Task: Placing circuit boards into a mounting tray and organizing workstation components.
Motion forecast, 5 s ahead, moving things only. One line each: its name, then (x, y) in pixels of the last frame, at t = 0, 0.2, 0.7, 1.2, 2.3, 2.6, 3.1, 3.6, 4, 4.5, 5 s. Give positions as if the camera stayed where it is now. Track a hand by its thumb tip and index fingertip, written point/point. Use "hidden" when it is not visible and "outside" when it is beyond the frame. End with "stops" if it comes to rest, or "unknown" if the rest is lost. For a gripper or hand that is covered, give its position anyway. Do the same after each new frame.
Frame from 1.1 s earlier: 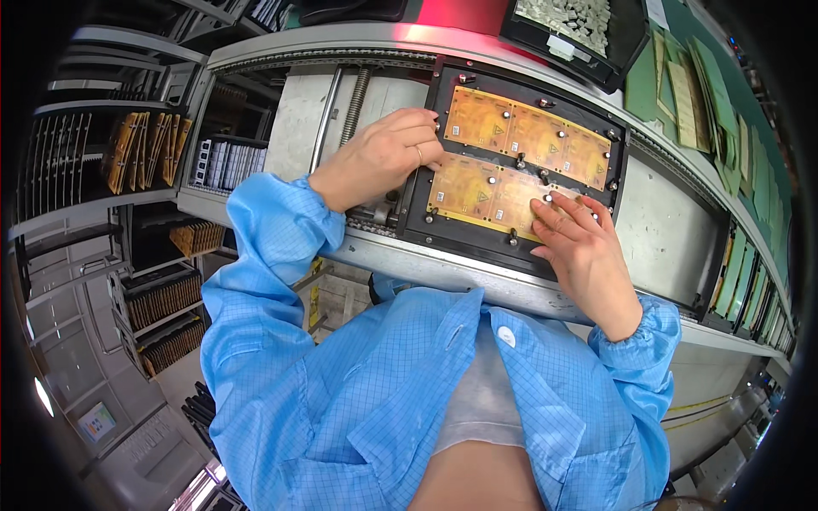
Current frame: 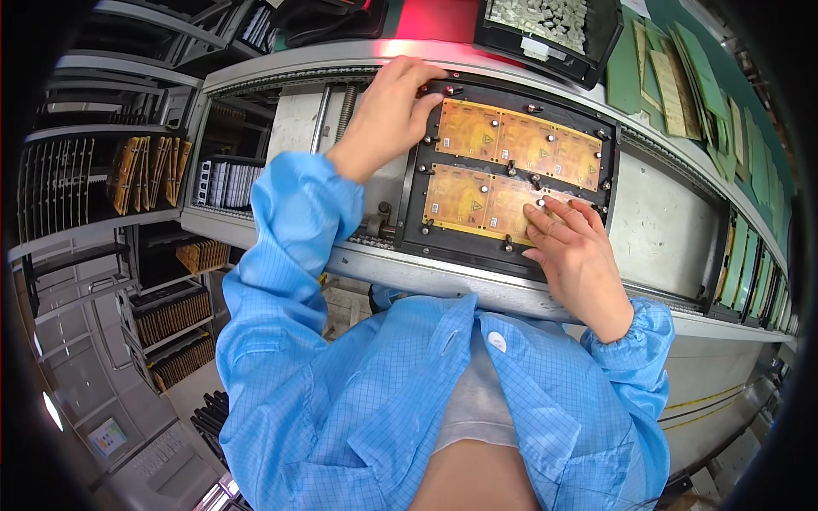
left hand: (441, 105)/(445, 90) (452, 95)/(457, 86) (444, 105)/(459, 95) (505, 181)/(504, 127) (493, 185)/(504, 130) (489, 187)/(506, 131) (493, 184)/(502, 132) (481, 17)/(486, 8) outside (509, 6)/(503, 4) (502, 149)/(495, 146)
right hand: (537, 254)/(536, 232) (534, 253)/(532, 231) (551, 233)/(550, 216) (532, 116)/(552, 114) (603, 183)/(601, 176) (616, 146)/(628, 139) (601, 120)/(622, 135) (520, 9)/(520, 6) outside/(513, 1) (547, 19)/(542, 17) (598, 166)/(588, 155)

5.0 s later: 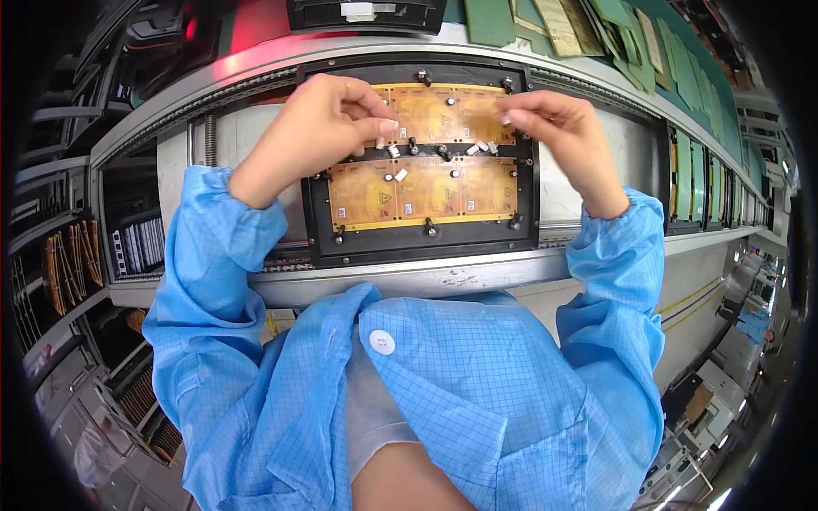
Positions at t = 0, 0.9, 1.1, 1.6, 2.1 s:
small white connector: (381, 142) hidden hidden (413, 117) hidden
small white connector: (506, 120) (507, 92) (493, 84) (477, 92) (482, 93)
left hand: (393, 128)/(386, 125) (381, 107)/(385, 98) (383, 104)/(391, 94) (398, 113)/(394, 98) (405, 104)/(406, 93)
right hand: (512, 117)/(498, 108) (510, 98)/(497, 87) (497, 88)/(489, 80) (490, 90)/(479, 82) (493, 102)/(486, 85)

